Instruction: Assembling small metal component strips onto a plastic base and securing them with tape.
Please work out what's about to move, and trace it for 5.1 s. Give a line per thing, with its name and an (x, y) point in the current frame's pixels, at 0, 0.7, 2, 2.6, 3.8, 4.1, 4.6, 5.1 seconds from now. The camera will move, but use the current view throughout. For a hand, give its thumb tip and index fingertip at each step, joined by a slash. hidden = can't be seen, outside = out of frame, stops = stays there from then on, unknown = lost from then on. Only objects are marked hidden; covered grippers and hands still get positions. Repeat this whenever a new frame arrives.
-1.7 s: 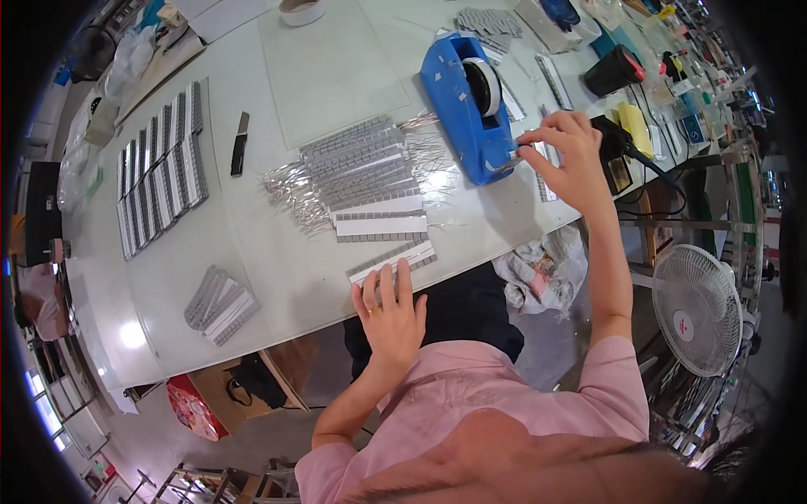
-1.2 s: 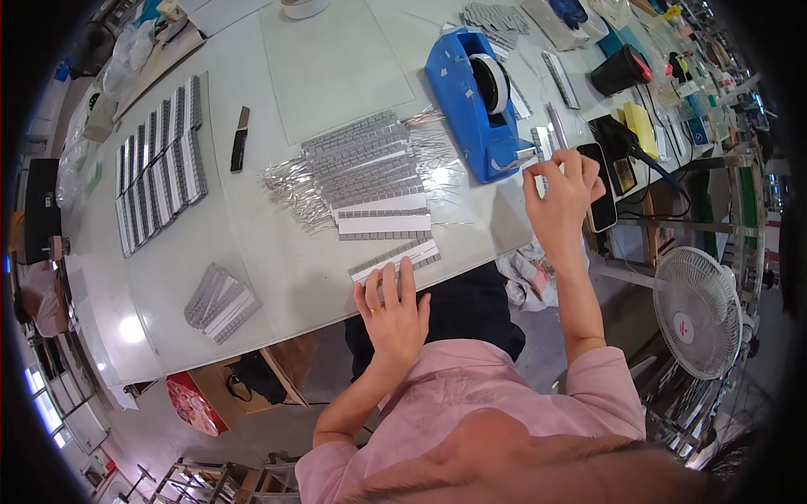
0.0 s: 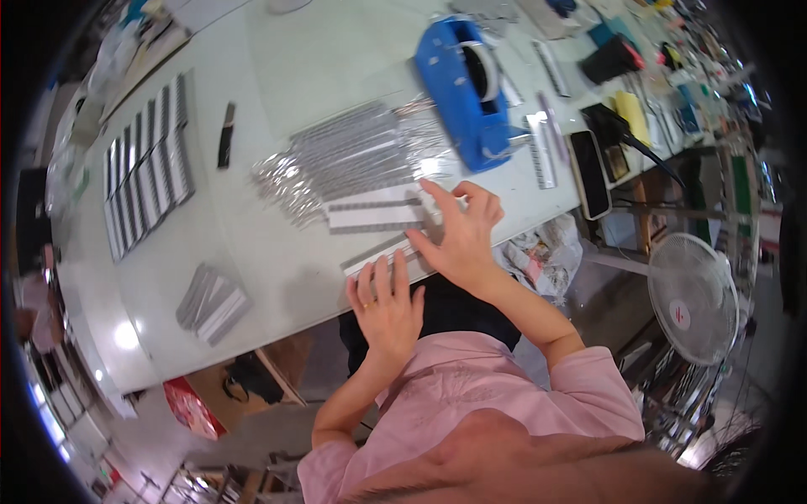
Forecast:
grey and white strip with wire leads: (385, 256) (265, 306) (226, 317) stops
grey and white strip with wire leads: (375, 218) (422, 224) (391, 251) stops
left hand: (418, 289)/(400, 255) (265, 316)/(259, 299) (431, 291)/(416, 254) (422, 289)/(405, 256) stops
right hand: (419, 232)/(424, 187) (405, 248)/(392, 226) (442, 249)/(438, 235) (386, 269)/(390, 256) (440, 229)/(444, 220) (533, 141)/(536, 130) (526, 157)/(533, 156) (426, 250)/(430, 246)

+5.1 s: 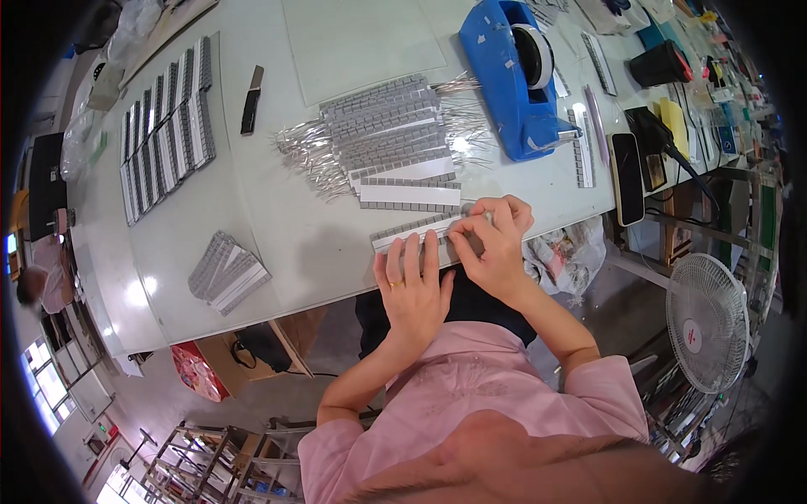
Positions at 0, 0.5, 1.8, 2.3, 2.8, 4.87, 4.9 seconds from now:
grey and white strip with wire leads: (417, 234) (418, 233) (241, 289) stops
grey and white strip with wire leads: (411, 194) (411, 194) (411, 236) stops
right hand: (455, 235)/(459, 232) (456, 228)/(459, 204) (435, 258)/(428, 242) (492, 236)/(490, 225) (464, 238)/(462, 222) (569, 128)/(575, 123) (568, 129)/(574, 124)

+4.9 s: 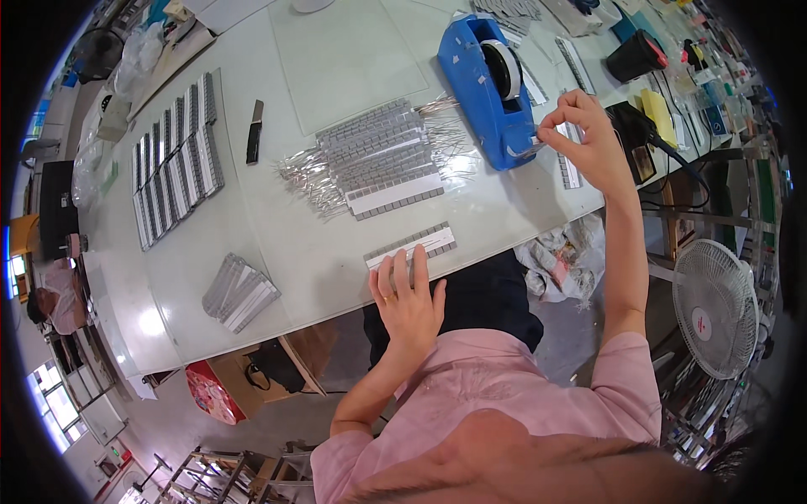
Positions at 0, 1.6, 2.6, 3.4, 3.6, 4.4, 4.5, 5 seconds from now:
grey and white strip with wire leads: (410, 247) (408, 249) (248, 306) stops
grey and white strip with wire leads: (396, 195) (396, 195) (395, 196) (411, 239) (411, 239) (416, 235) (421, 233) (408, 240)
left hand: (440, 281)/(421, 249) (441, 282)/(422, 251) (250, 318)/(245, 305) (451, 281)/(432, 244) (451, 281)/(433, 244) (450, 279)/(425, 245) (450, 282)/(424, 250) (448, 282)/(423, 242)
right hand: (545, 133)/(551, 128) (440, 243)/(442, 215) (421, 200)/(406, 185) (486, 230)/(478, 219) (466, 235)/(458, 223) (364, 267)/(377, 250) (337, 264)/(353, 251) (426, 233)/(438, 229)

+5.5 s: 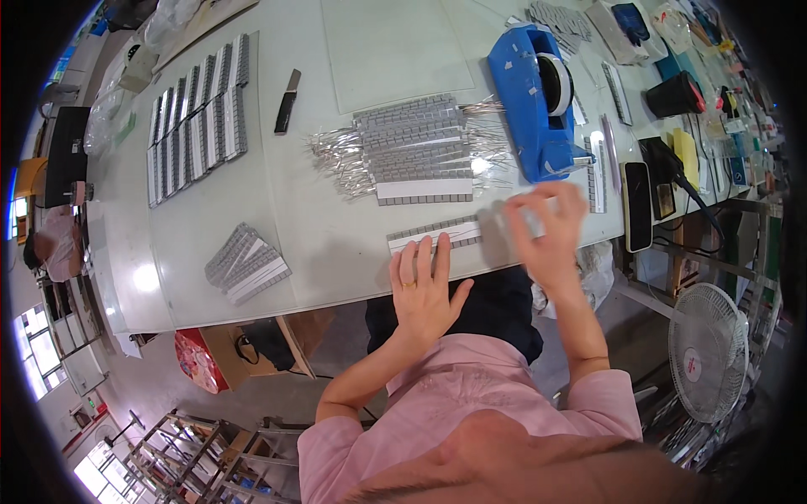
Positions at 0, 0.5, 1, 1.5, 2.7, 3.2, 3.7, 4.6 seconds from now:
grey and white strip with wire leads: (435, 237) (432, 235) (433, 237) (431, 236) (433, 257) (257, 277) stops
grey and white strip with wire leads: (425, 189) (425, 189) (425, 189) (425, 189) (425, 189) (424, 189) (437, 238) (432, 242)
left hand: (466, 280)/(447, 237) (463, 279)/(443, 237) (463, 278)/(442, 237) (466, 278)/(445, 236) (436, 282)/(432, 254) (250, 290)/(251, 277) (409, 297)/(407, 277) (468, 290)/(461, 249)
right hand: (512, 211)/(516, 206) (579, 157)/(582, 148) (581, 175)/(586, 173) (474, 241)/(476, 235) (472, 217)/(476, 197) (444, 198)/(437, 183) (468, 255)/(452, 243) (479, 257)/(472, 240)

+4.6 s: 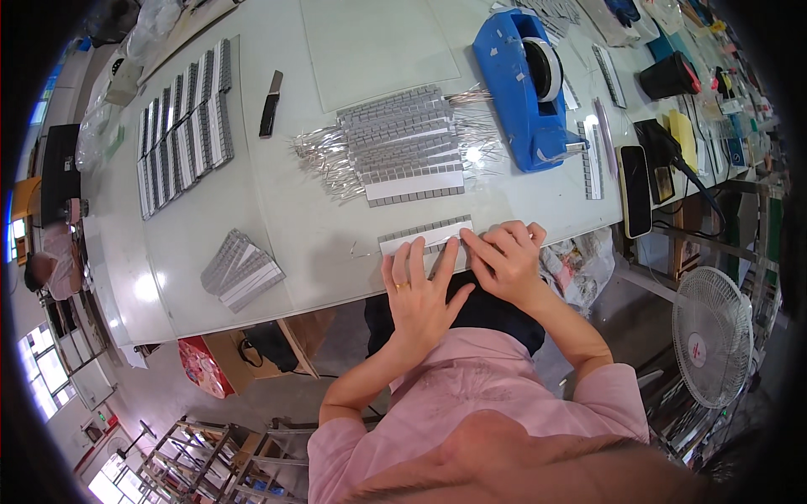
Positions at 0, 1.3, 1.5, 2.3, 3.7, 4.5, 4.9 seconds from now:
grey and white strip with wire leads: (426, 237) (422, 236) (425, 235) (425, 235) (426, 241) (253, 282) (252, 286)
grey and white strip with wire leads: (415, 186) (415, 186) (415, 186) (415, 186) (415, 186) (419, 217) (428, 240)
left hand: (465, 284)/(456, 243) (450, 276)/(441, 240) (453, 274)/(442, 238) (452, 273)/(436, 236) (445, 273)/(433, 239) (255, 299)/(251, 285) (458, 286)/(453, 254)
right hand: (474, 250)/(466, 233) (444, 231)/(457, 224) (448, 230)/(460, 222) (572, 149)/(579, 144) (467, 212)/(476, 187) (446, 231)/(434, 221) (481, 262)/(474, 247)

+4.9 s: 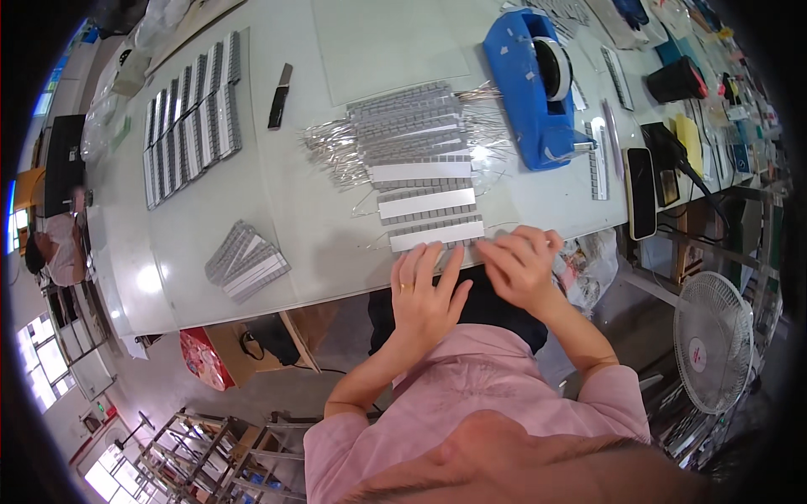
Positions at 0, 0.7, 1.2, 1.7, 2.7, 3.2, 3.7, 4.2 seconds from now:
left hand: (464, 282)/(461, 249) (474, 285)/(462, 239) (463, 281)/(443, 244) (457, 276)/(446, 241) stops
right hand: (488, 258)/(482, 243) (491, 241)/(487, 224) (415, 247)/(423, 230) (445, 225)/(459, 223) (582, 142)/(587, 136) (548, 192)/(555, 190) (464, 240)/(468, 235) (468, 240)/(469, 228)

